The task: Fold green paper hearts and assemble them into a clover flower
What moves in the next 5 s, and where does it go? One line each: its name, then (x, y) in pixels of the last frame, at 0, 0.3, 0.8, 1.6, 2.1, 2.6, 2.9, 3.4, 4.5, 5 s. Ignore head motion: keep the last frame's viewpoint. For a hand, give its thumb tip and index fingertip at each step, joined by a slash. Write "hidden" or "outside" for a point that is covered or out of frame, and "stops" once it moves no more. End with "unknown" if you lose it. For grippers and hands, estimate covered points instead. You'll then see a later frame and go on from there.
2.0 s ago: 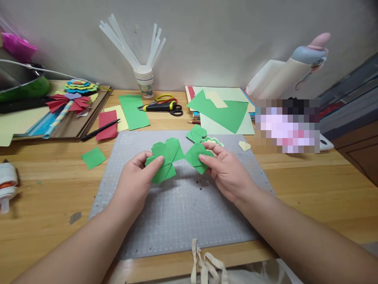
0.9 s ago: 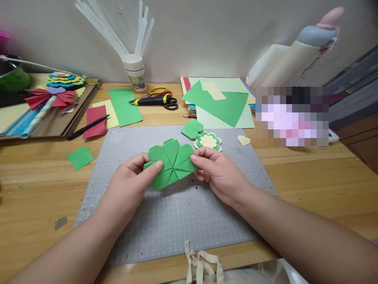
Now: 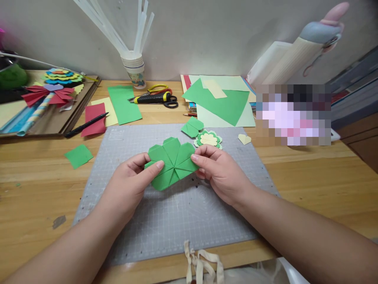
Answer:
green paper clover assembly: (167, 163) (171, 167) (174, 173) (172, 176) (171, 178) (170, 179) (155, 162) (141, 154) (155, 160) (153, 160)
folded green paper heart: (186, 159) (190, 164) (193, 165) (189, 169) (188, 171) (188, 171) (171, 153) (154, 144) (169, 148) (168, 147)
folded green paper heart: (193, 127) (193, 127) (193, 127) (193, 127) (193, 127) (193, 127) (193, 127) (188, 126) (186, 167) (184, 170)
left hand: (180, 161)/(179, 162) (183, 164)/(181, 166) (191, 173)/(189, 171) (193, 178)/(190, 177) (193, 177)/(190, 180) (194, 177)/(186, 181) (176, 157)/(173, 156) (162, 146)/(161, 145) (177, 158)/(175, 154) (174, 156)/(173, 154)
right hand: (203, 154)/(209, 157) (200, 158)/(203, 161) (200, 158)/(206, 163) (197, 166)/(205, 166) (197, 165)/(209, 169) (196, 165)/(204, 168) (206, 149)/(205, 150) (199, 135)/(203, 118) (195, 173)/(198, 155) (192, 165)/(196, 169)

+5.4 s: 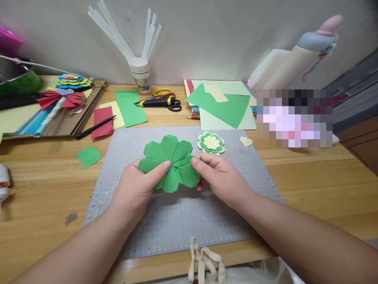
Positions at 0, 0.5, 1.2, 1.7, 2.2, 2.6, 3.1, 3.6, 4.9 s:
green paper clover assembly: (167, 163) (170, 165) (167, 161) (171, 163) (171, 162) (173, 164) (177, 167) (180, 172) (177, 175)
left hand: (186, 160)/(183, 157) (189, 163)/(185, 162) (183, 155)/(184, 154) (187, 157)/(192, 157) (186, 157)/(191, 154) (189, 160)/(195, 157) (192, 163)/(197, 165) (198, 174)/(187, 159) (196, 176)/(193, 177)
right hand: (202, 158)/(204, 172) (203, 159)/(210, 171) (200, 161)/(206, 167) (199, 163)/(206, 168) (200, 161)/(208, 170) (198, 162)/(204, 158) (196, 166)/(200, 175) (194, 170)/(202, 175) (195, 173)/(199, 176)

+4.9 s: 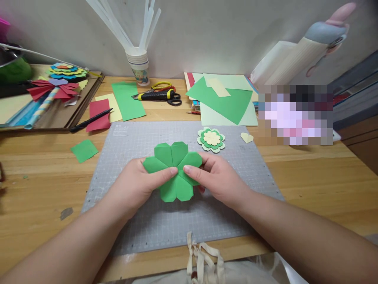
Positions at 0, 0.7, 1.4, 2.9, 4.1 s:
green paper clover assembly: (175, 170) (176, 172) (183, 185) (181, 174) (179, 174)
left hand: (195, 171)/(192, 173) (196, 171)/(195, 174) (202, 184)/(199, 187) (168, 166)/(190, 152) (195, 171)/(192, 170)
right hand: (194, 169)/(198, 171) (197, 164)/(200, 168) (201, 163)/(191, 156) (200, 166)/(201, 171) (192, 173)/(196, 173)

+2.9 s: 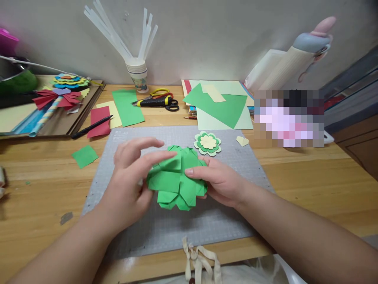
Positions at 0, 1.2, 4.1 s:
green paper clover assembly: (178, 178) (176, 178) (182, 153)
left hand: (166, 170)/(186, 156) (191, 175)/(189, 174) unknown
right hand: (195, 170)/(197, 175) (188, 176)/(192, 177) (204, 149)/(201, 151)

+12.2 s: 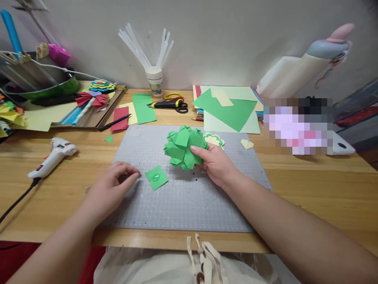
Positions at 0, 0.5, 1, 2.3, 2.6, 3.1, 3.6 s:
green paper clover assembly: (185, 148) (185, 147) (177, 172) (180, 179) (174, 176) (175, 166) (174, 168)
small green paper square: (157, 177) (157, 177) (148, 151) (178, 169) (176, 170) (175, 165) (173, 168)
left hand: (152, 173)/(151, 175) (164, 170)/(158, 176) (151, 152)/(149, 160) (178, 185)/(182, 188) (176, 183)/(181, 183) (191, 165)/(195, 165) (187, 165)/(188, 162)
right hand: (202, 146)/(201, 148) (201, 146)/(200, 146) (193, 167)/(193, 171) (197, 170)/(197, 173) (193, 171)/(194, 178) (193, 163)/(193, 168) (190, 167)/(193, 172)

